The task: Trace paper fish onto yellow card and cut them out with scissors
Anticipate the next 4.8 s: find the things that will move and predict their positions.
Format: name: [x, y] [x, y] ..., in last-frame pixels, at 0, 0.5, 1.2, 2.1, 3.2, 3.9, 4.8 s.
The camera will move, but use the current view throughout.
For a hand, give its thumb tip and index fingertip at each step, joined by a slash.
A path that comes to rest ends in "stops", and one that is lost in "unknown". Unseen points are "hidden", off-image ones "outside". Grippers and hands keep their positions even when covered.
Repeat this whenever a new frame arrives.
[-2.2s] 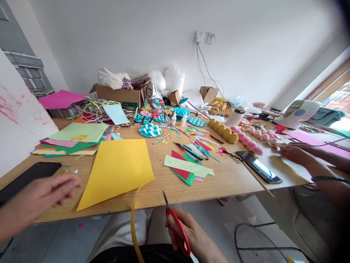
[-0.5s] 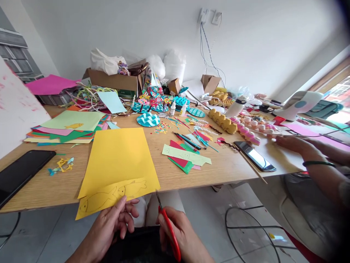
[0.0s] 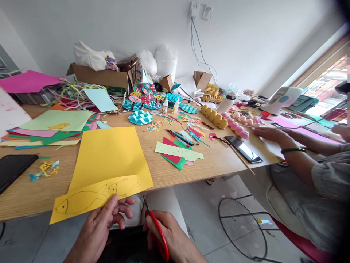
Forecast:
red-handled scissors: [154, 224] [149, 214] [149, 212] [149, 209] [150, 206] [175, 212] [134, 166]
yellow card strip with fish outlines: [97, 197] [96, 197] [97, 199] [99, 197] [100, 200] [98, 198] [101, 210]
left hand: [120, 195]/[127, 203] [121, 195]/[130, 196] [128, 188]/[134, 198] [132, 191]/[140, 199] [134, 195]/[140, 206] [131, 193]/[136, 199] [119, 213]/[127, 219]
right hand: [148, 214]/[145, 235] [142, 199]/[139, 221] [142, 200]/[142, 221] [143, 196]/[142, 217] [145, 192]/[143, 213] [161, 203]/[165, 222] [139, 169]/[140, 167]

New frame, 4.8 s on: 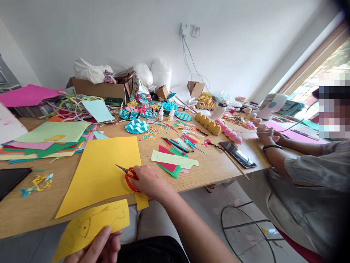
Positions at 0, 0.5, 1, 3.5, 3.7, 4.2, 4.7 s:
red-handled scissors: [129, 176] [194, 165] hidden [198, 156] stops
large yellow card sheet: [105, 169] [105, 169] [105, 169] [105, 169] [105, 169] [105, 169] [111, 166]
yellow card strip with fish outlines: [94, 225] hidden hidden [157, 149] [149, 137] stops
small yellow paper fish: [55, 138] [55, 138] [55, 138] [52, 124] [66, 134] [65, 169] [78, 162]
right hand: [134, 179]/[136, 177] [194, 166]/[195, 166] [193, 159]/[193, 163] [173, 163]/[172, 163] [150, 165]/[147, 163] [137, 159]/[137, 155] [139, 164]/[136, 157]

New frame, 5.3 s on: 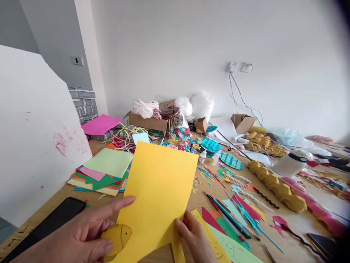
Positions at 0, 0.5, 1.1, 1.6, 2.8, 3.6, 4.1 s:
large yellow card sheet: [157, 196] [124, 162] [109, 161] stops
yellow card strip with fish outlines: [211, 237] [211, 237] [211, 237] [211, 237] [211, 237] [238, 259] [258, 260]
small yellow paper fish: [116, 240] [107, 203] [101, 177] [126, 192] [125, 178] [112, 178] [112, 178]
right hand: [175, 218]/[170, 210] [144, 173]/[143, 174] [123, 166]/[126, 163] [129, 188]/[128, 189] outside outside outside/[232, 261]

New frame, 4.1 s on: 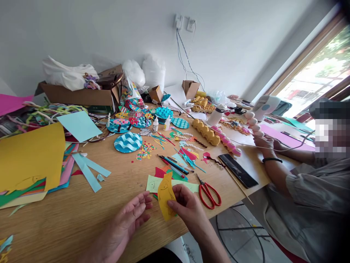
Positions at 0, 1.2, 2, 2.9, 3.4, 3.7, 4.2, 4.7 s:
red-handled scissors: [207, 191] [205, 190] [159, 215] [127, 214] [127, 217] [128, 217] [129, 220] [131, 221]
yellow card strip with fish outlines: [166, 196] [118, 188] [100, 184] [95, 188] [96, 192] [94, 196] [92, 198] [91, 202]
left hand: [145, 201]/[149, 192] [123, 187]/[123, 175] [104, 180]/[108, 164] [99, 184]/[105, 166] [102, 186]/[107, 167] [103, 188]/[110, 170] [105, 195]/[115, 174] [107, 199]/[119, 177]
right hand: [166, 201]/[170, 197] [210, 197]/[209, 196] [150, 216]/[153, 218] [118, 208]/[127, 216] [119, 211]/[128, 223] [120, 212]/[129, 224] [123, 214]/[130, 225] [126, 215]/[134, 225]

